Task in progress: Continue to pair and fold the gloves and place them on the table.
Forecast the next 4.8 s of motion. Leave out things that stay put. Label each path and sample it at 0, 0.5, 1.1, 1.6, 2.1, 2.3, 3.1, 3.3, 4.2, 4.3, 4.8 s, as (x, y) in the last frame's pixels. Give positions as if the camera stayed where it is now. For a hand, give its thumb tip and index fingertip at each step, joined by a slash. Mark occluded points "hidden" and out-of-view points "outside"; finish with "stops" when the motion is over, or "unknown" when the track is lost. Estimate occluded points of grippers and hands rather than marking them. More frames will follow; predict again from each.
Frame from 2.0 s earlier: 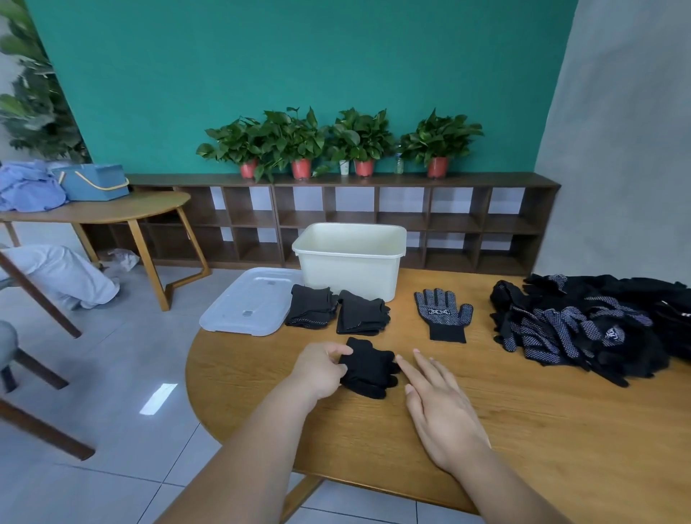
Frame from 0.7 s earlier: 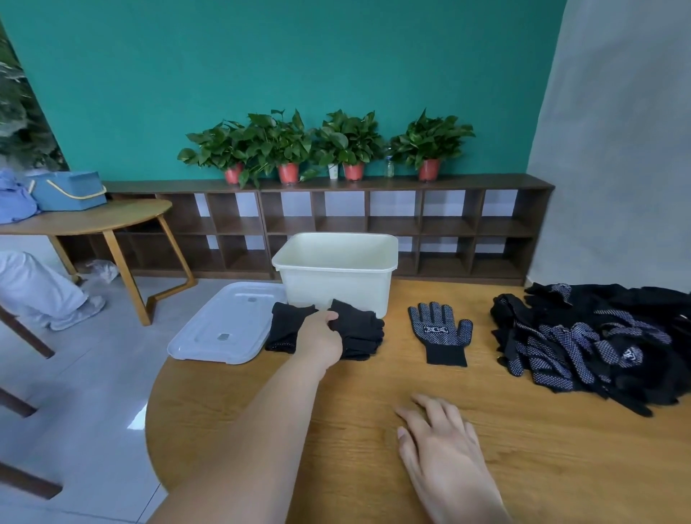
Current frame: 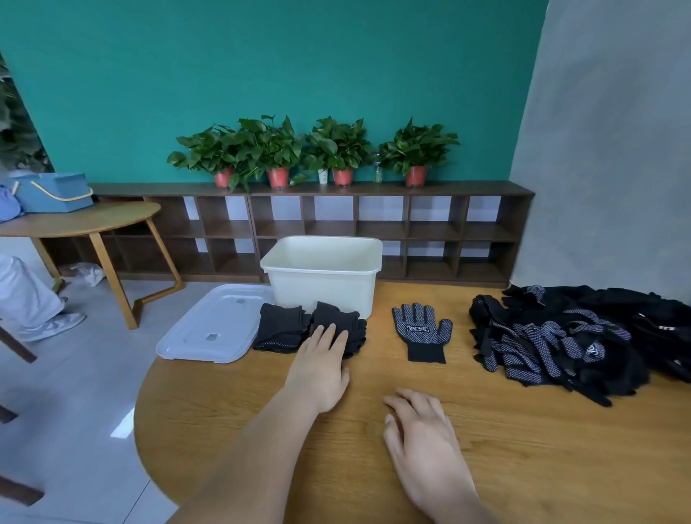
black dotted work glove: (422, 332) (422, 332) (422, 332) (420, 357) (421, 362) (421, 363) (418, 366) (417, 365) (413, 367) (413, 367) (397, 396)
black dotted work glove: hidden hidden hidden hidden hidden (571, 348) (485, 402) (481, 406) (491, 359) (492, 333) (475, 358)
left hand: (346, 361)/(342, 323) (417, 407)/(413, 370) (462, 390)/(437, 352) (459, 424)/(435, 382) (456, 427)/(438, 386) (451, 424)/(435, 388) (440, 426)/(431, 396) (440, 426)/(429, 397) (434, 425)/(427, 402) (434, 425)/(428, 404) (440, 429)/(424, 448)
right hand: (391, 415)/(383, 394) (457, 411)/(457, 391) (494, 406)/(506, 378) (519, 392)/(530, 368) (546, 350)/(551, 341) (559, 309)/(556, 301) (480, 397)/(469, 376) (480, 407)/(467, 386) (513, 312)/(507, 310) (521, 292)/(517, 289) (485, 299)/(479, 295)

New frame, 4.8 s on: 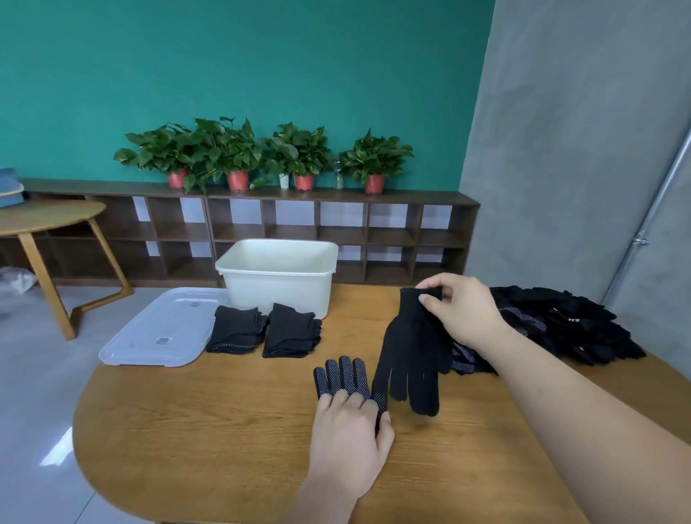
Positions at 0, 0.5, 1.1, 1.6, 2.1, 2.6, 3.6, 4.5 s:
black dotted work glove: (348, 389) (349, 389) (349, 383) (350, 383) (348, 384) (348, 389) (334, 400) (340, 415)
black dotted work glove: (415, 349) (376, 324) (378, 340) stops
black dotted work glove: hidden hidden hidden (473, 326) (468, 388) (458, 403) (432, 486) (432, 461)
left hand: (384, 415)/(369, 434) (383, 419)/(368, 434) (385, 412)/(373, 415) (387, 411)/(375, 415) (383, 410)/(373, 414) (381, 412)/(373, 416) (362, 436)/(358, 400) (367, 453)/(367, 419)
right hand: (423, 296)/(418, 292) (387, 357)/(384, 340) (437, 358)/(448, 336) (472, 308)/(467, 298) (496, 329)/(484, 321) (432, 416)/(432, 408) (421, 472)/(422, 471) (415, 453)/(408, 440)

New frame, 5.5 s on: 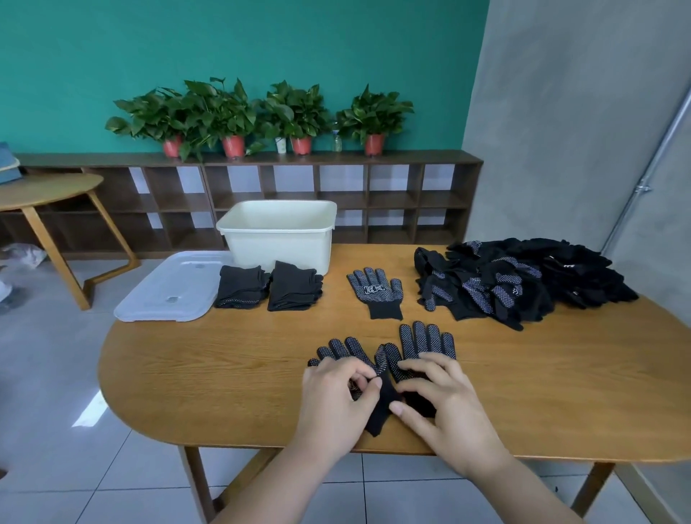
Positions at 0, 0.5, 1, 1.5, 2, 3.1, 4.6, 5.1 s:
black dotted work glove: (356, 373) (391, 380) (457, 351) (428, 357) (425, 363) (412, 367) (418, 372) (419, 380)
black dotted work glove: (423, 358) (416, 371) (416, 371) (416, 371) hidden hidden (421, 385) (420, 390)
left hand: (377, 380)/(374, 380) (383, 377)/(377, 360) (397, 389)/(386, 359) (410, 400)/(391, 359) (410, 401)/(389, 359) (411, 407)/(409, 382) (408, 411)/(403, 401) (403, 403)/(401, 391)
right hand: (393, 402)/(395, 392) (431, 372)/(429, 363) (457, 287)/(445, 272) (436, 401)/(421, 393) (434, 423)/(415, 405) (398, 351)/(406, 323) (440, 412)/(437, 405) (438, 420)/(434, 398)

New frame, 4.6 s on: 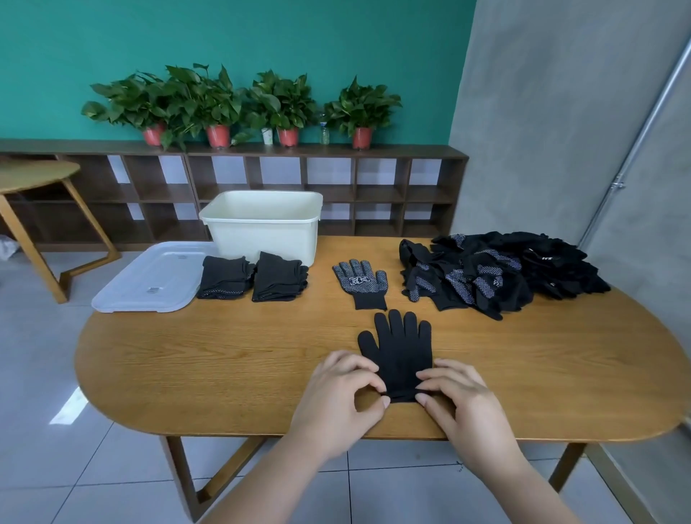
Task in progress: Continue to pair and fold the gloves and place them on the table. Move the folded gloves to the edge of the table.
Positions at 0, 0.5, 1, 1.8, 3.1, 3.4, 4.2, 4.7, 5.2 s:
black dotted work glove: (399, 359) (400, 367) (407, 356) (395, 357) (154, 341) (119, 335) stops
black dotted work glove: (399, 367) (400, 374) (407, 359) (395, 359) (154, 343) (119, 338) stops
left hand: (389, 397)/(385, 388) (385, 389)/(383, 378) (379, 383)/(377, 343) (402, 400)/(398, 364) (180, 364)/(164, 344) (148, 355)/(127, 338) (230, 363)/(225, 327) (363, 356)/(356, 326) (393, 327)/(377, 300)
right hand: (421, 398)/(418, 391) (419, 406)/(415, 385) (427, 346)/(428, 341) (417, 356)/(409, 336) (277, 368)/(280, 350) (276, 368)/(280, 348) (305, 352)/(300, 341) (404, 338)/(409, 323) (417, 335)/(420, 324)

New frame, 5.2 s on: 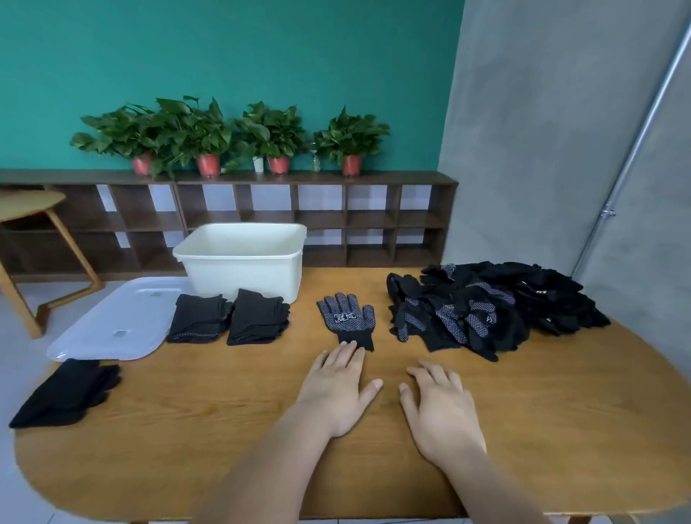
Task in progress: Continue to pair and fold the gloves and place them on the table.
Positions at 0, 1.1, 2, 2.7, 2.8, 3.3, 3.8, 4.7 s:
black dotted work glove: (349, 321) (328, 359) (326, 361) (321, 364) (312, 371) stops
black dotted work glove: hidden (415, 335) (411, 372) (395, 384) (381, 387) (362, 337) stops
black dotted work glove: hidden hidden (369, 342) (363, 346) (363, 346) (356, 344) (359, 285) (436, 387)
left hand: (379, 375)/(362, 342) (341, 405)/(341, 397) (332, 403)/(334, 404) (329, 403)/(327, 405) stops
right hand: (406, 383)/(410, 368) (431, 344)/(424, 345) (474, 371)/(469, 367) (401, 396)/(412, 409) (387, 398)/(397, 408) (375, 332)/(373, 328) (384, 267)/(378, 271) (454, 396)/(442, 375)

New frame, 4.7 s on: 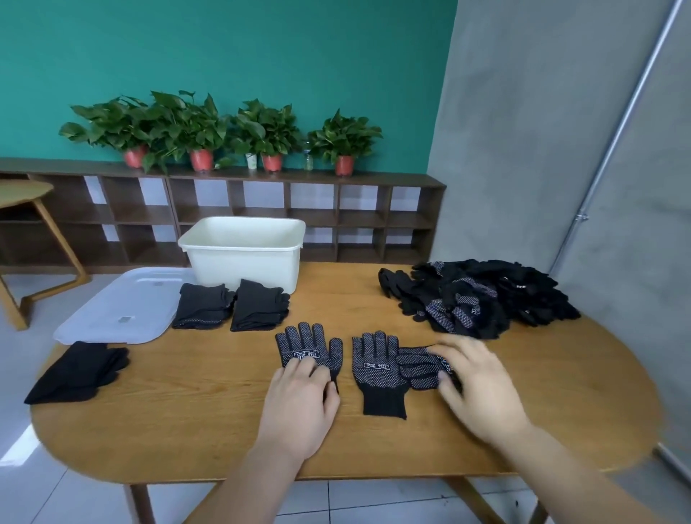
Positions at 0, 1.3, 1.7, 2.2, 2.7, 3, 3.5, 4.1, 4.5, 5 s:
black dotted work glove: (309, 358) (304, 358) (311, 372) (309, 385) (313, 388) (312, 395) (342, 405) (401, 401) (443, 348) (405, 383)
black dotted work glove: (428, 366) (421, 360) (388, 383) (388, 389) (400, 388) (403, 390) (410, 388) (423, 444) stops
left hand: (328, 384)/(326, 386) (330, 382)/(324, 391) (331, 401)/(322, 409) (341, 412)/(335, 372) (329, 406)/(330, 389) (325, 412)/(324, 411) (358, 400)/(357, 392) (362, 403)/(357, 378) (386, 429)/(375, 389) (388, 430)/(369, 383)
right hand: (443, 375)/(432, 357) (429, 381)/(433, 390) (384, 403)/(384, 400) (376, 406)/(377, 369) (389, 415)/(388, 406) (390, 415)/(392, 414) (373, 430)/(378, 424) (417, 368)/(415, 367) (448, 294)/(440, 287) (410, 426)/(394, 415)

